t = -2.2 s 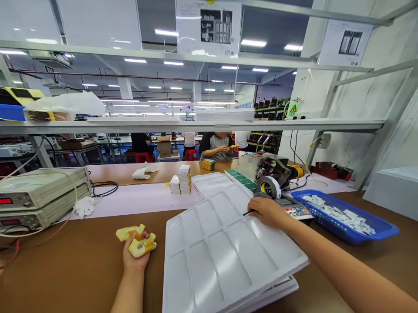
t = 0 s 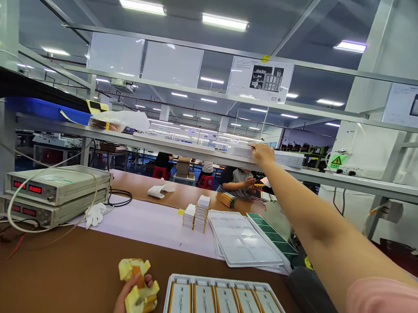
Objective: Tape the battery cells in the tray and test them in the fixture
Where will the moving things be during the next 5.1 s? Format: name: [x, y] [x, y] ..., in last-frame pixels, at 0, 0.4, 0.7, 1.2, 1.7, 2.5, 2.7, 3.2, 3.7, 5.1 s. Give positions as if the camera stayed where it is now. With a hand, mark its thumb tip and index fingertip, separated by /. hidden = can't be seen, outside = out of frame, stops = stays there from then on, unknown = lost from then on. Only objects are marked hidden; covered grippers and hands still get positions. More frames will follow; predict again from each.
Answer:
yellow plastic fixture: [138, 285] [145, 279] [166, 281] [178, 283] stops
empty white plastic tray: [202, 133] [229, 153] stops
left hand: [144, 277]/[145, 273] [148, 271]/[153, 262] [166, 273]/[173, 264] [181, 274]/[188, 265] [184, 273]/[190, 262] [181, 275]/[187, 267] [182, 275]/[187, 268] [183, 275]/[191, 264] [184, 274]/[191, 262] [182, 275]/[190, 267]
right hand: [251, 148]/[249, 144] outside outside outside outside outside outside outside outside outside

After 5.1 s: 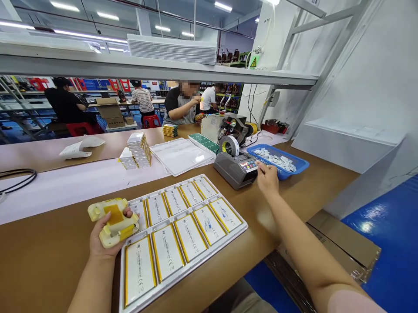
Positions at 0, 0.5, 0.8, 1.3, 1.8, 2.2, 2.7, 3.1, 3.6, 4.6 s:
thin black pick tool: hidden [273, 185] [263, 186] [188, 240] hidden hidden hidden [167, 254] hidden hidden
adhesive tape strip: hidden [254, 178] [251, 179] [190, 246] stops
adhesive tape strip: hidden hidden hidden hidden hidden [254, 178] [239, 178] [166, 264] stops
right hand: [256, 168]/[253, 165] [265, 174]/[259, 179] [255, 176]/[254, 184] [188, 256]/[189, 238] [235, 176]/[229, 172] [260, 168]/[258, 168] [236, 182]/[238, 184] [163, 276]/[166, 257] [191, 199]/[185, 202] unknown

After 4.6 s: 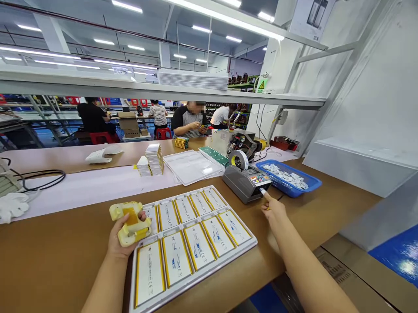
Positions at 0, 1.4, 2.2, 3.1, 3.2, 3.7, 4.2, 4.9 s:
thin black pick tool: hidden [159, 258] [163, 253] [181, 244] [183, 234] [183, 238] [186, 240] [204, 231]

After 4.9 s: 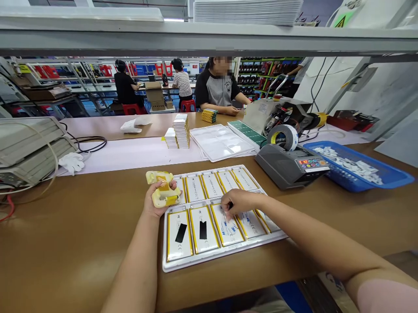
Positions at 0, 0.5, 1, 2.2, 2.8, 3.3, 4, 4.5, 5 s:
yellow plastic fixture: [163, 188] [163, 188] [163, 187] [164, 185] [164, 184] [164, 182] [174, 186] [177, 192] [174, 205]
thin black pick tool: [229, 206] [230, 205] [246, 197] [270, 192] [270, 193] hidden hidden hidden hidden
yellow-edged battery cell: [270, 220] [270, 220] [270, 220] [270, 220] [270, 220] [270, 220] [270, 220] [264, 207] [173, 192]
adhesive tape strip: [267, 212] [267, 212] [267, 212] [267, 212] [264, 207] [263, 208] [263, 208] [264, 207] [173, 192]
adhesive tape strip: [249, 222] [249, 222] [246, 216] [242, 215] stops
left hand: [163, 182]/[170, 179] [163, 182]/[170, 178] [163, 181]/[169, 177] [165, 180]/[170, 173] [165, 180]/[170, 173] [167, 179]/[169, 169] [173, 181]/[180, 173] [174, 181]/[184, 179] [156, 183]/[177, 179]
right hand: [227, 220]/[229, 214] [226, 221]/[229, 215] [244, 209]/[247, 203] [267, 205]/[268, 200] [270, 208]/[271, 203] unknown

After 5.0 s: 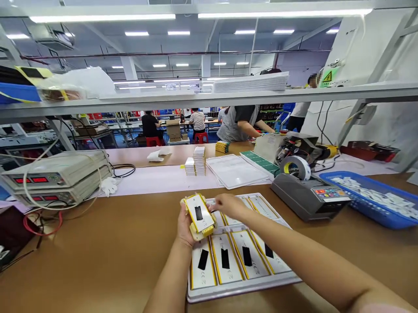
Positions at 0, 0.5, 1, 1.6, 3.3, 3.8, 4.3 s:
yellow plastic fixture: [200, 225] [197, 220] [199, 222] [197, 226] [178, 201] [198, 218] [195, 217]
yellow-edged battery cell: [263, 207] [263, 207] [235, 209] [195, 212] [169, 224] stops
yellow-edged battery cell: [270, 252] [270, 252] [270, 252] [270, 252] [270, 244] [207, 208] [194, 208]
adhesive tape strip: [269, 250] [269, 250] [269, 250] [269, 250] [268, 243] [205, 209] [194, 208]
left hand: [186, 203]/[203, 201] [181, 200]/[200, 198] [181, 202]/[200, 201] [175, 205]/[198, 200] [181, 197]/[175, 192] [187, 201]/[204, 199] [176, 200]/[196, 195]
right hand: [214, 205]/[221, 208] [270, 196]/[269, 197] unknown

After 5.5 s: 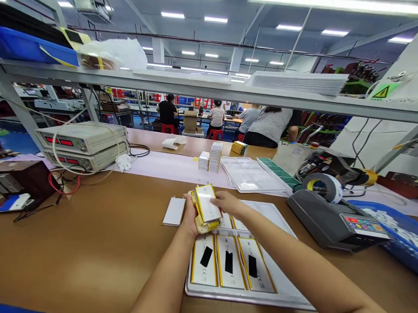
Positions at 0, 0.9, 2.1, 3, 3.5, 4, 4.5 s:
yellow plastic fixture: [204, 217] hidden [210, 203] [206, 212] [198, 206] [200, 208] [201, 213]
thin black pick tool: hidden [258, 232] [266, 242] hidden hidden hidden hidden
yellow-edged battery cell: [208, 203] hidden [173, 205] stops
yellow-edged battery cell: [255, 264] [255, 264] [255, 264] [214, 199] [199, 200] [201, 202] [200, 205]
yellow-edged battery cell: [241, 223] [241, 223] [241, 223] [241, 223] [241, 223] [241, 209] [230, 195]
adhesive tape strip: [253, 267] [253, 267] [253, 267] [212, 200] [198, 201] [201, 202] [200, 205]
right hand: [212, 200]/[212, 204] [263, 225]/[261, 231] [272, 242]/[267, 242] [219, 196]/[217, 199] [251, 201]/[249, 199] [246, 197]/[248, 207] [232, 194]/[231, 198]

